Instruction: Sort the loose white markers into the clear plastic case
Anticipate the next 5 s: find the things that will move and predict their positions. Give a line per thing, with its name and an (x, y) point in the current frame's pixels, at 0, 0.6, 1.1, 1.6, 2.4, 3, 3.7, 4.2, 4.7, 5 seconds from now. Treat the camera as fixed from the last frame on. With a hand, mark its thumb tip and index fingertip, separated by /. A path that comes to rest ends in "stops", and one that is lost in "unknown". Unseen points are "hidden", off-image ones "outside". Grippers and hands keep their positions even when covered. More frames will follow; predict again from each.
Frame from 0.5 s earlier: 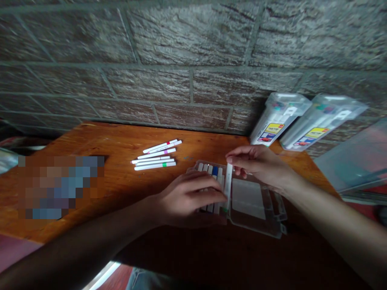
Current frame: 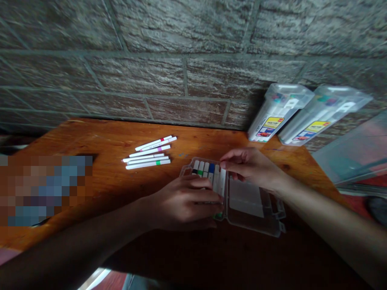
white marker with green band: (149, 164) (149, 164) (149, 164) (149, 164) (149, 164) (149, 164) (149, 164) (160, 158) (165, 163) (171, 162)
left hand: (221, 225)/(223, 210) (220, 218)/(221, 212) (220, 216)/(221, 212) (220, 216)/(219, 216) (223, 210)/(222, 214) (221, 214)/(223, 214) (191, 159)/(195, 160) (166, 160)/(170, 159) (169, 165)/(174, 166) (173, 155)/(179, 144)
right hand: (217, 166)/(219, 166) (219, 171)/(218, 170) (218, 173)/(217, 170) (218, 173)/(217, 170) (218, 172)/(217, 170) (216, 164)/(216, 171) (226, 154)/(229, 166) (224, 158)/(230, 173) stops

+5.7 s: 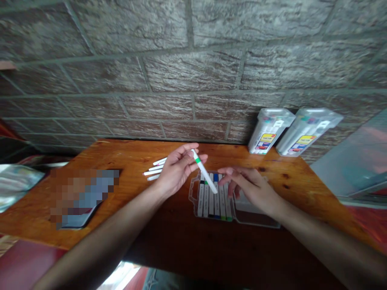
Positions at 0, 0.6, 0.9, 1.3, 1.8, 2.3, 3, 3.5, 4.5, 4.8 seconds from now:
white marker with green band: (204, 172) (229, 171) (227, 175) (231, 181) (236, 179) (235, 181) (235, 175) (236, 179) (234, 185) (232, 188)
left hand: (197, 151)/(197, 147) (216, 165)/(217, 165) (210, 169)/(214, 167) (218, 179)/(220, 175) (189, 171)/(189, 177) (139, 178)/(135, 185) (222, 160)/(224, 159) (217, 172)/(224, 170) (219, 178)/(223, 177) (222, 178)/(222, 182)
right hand: (226, 169)/(219, 177) (236, 172)/(231, 171) (234, 175)/(232, 173) (228, 183)/(228, 179) (231, 182)/(231, 179) (231, 182)/(230, 181) (233, 175)/(234, 180) (233, 178)/(232, 178) (233, 181)/(234, 184) (231, 186)/(232, 186)

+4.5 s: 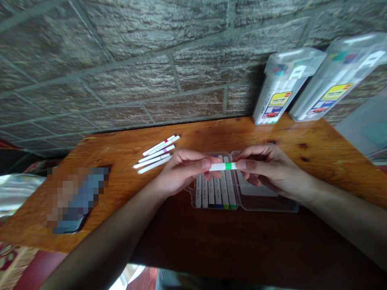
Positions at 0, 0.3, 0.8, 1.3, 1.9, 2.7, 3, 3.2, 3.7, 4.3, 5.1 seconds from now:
left hand: (214, 163)/(220, 161) (218, 164)/(219, 167) (216, 169)/(219, 169) (216, 177)/(217, 162) (217, 174)/(216, 164) (219, 166)/(219, 160) (221, 166)/(217, 163) (221, 166)/(218, 163) (225, 169)/(219, 166) (227, 173)/(221, 167) (227, 174)/(229, 173)
right hand: (233, 164)/(237, 167) (232, 171)/(234, 170) (232, 172)/(233, 169) (234, 164)/(239, 170) (234, 165)/(236, 170) (230, 164)/(232, 165) (229, 166)/(231, 166) (228, 166)/(230, 165) (227, 168)/(230, 169) (225, 175)/(228, 169) (225, 181)/(231, 181)

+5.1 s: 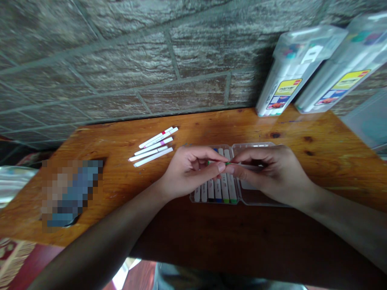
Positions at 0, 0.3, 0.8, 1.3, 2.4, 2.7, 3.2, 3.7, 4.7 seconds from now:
white marker with green band: (235, 164) (234, 163) (228, 158) (221, 152) (217, 143) (219, 140) (221, 138) (227, 139) (231, 143)
left hand: (228, 167)/(230, 166) (228, 165)/(226, 163) (221, 153)/(219, 154) (209, 141)/(210, 145) (200, 133)/(202, 136) (196, 131)/(203, 133) (194, 130)/(206, 130) (198, 139)/(213, 130) (209, 142)/(216, 137)
right hand: (226, 174)/(232, 175) (226, 172)/(229, 170) (228, 167)/(227, 161) (230, 159)/(226, 155) (244, 144)/(236, 140) (248, 138)/(239, 136) (250, 134)/(242, 133) (253, 131)/(248, 132) (251, 135)/(249, 138)

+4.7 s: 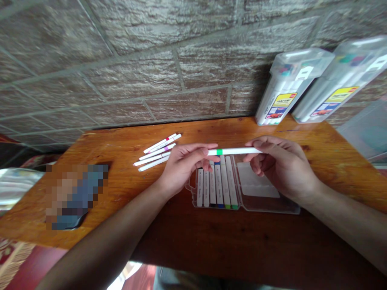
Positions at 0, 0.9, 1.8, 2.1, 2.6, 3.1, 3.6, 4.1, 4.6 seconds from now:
white marker with green band: (232, 151) (232, 162) (237, 168) (235, 166) (232, 156) (225, 151) (221, 150) stops
left hand: (211, 149)/(218, 145) (227, 168)/(222, 161) (229, 174)/(232, 168) (226, 169)/(230, 165) (218, 155)/(220, 151) (208, 147)/(211, 144) (205, 144)/(208, 141) (202, 142)/(207, 140) (206, 143)/(209, 142)
right hand: (251, 143)/(249, 147) (232, 164)/(233, 163) (228, 173)/(237, 174) (228, 172)/(233, 170) (235, 160)/(231, 155) (242, 153)/(236, 148) (250, 152)/(238, 144) (253, 151)/(239, 142) (253, 148)/(245, 145)

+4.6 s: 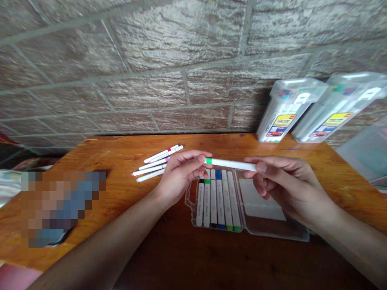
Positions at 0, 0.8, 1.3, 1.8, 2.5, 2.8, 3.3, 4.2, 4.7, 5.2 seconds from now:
white marker with green band: (226, 164) (232, 162) (233, 164) (232, 165) (233, 167) (234, 164) (234, 163) (235, 171) (240, 184) (240, 187)
left hand: (209, 157)/(212, 156) (209, 163)/(219, 156) (212, 168)/(221, 159) (209, 165)/(220, 161) (212, 169)/(221, 163) (213, 164)/(221, 158) (214, 169)/(220, 159) (220, 171)/(218, 167) (232, 186)/(230, 184) (230, 189)/(233, 187)
right hand: (257, 166)/(249, 161) (254, 158)/(250, 159) (254, 158)/(252, 166) (254, 159)/(252, 162) (257, 157)/(253, 157) (260, 155)/(255, 156) (258, 154)/(254, 158) (241, 174)/(242, 169) (233, 189)/(236, 189) (232, 191)/(234, 191)

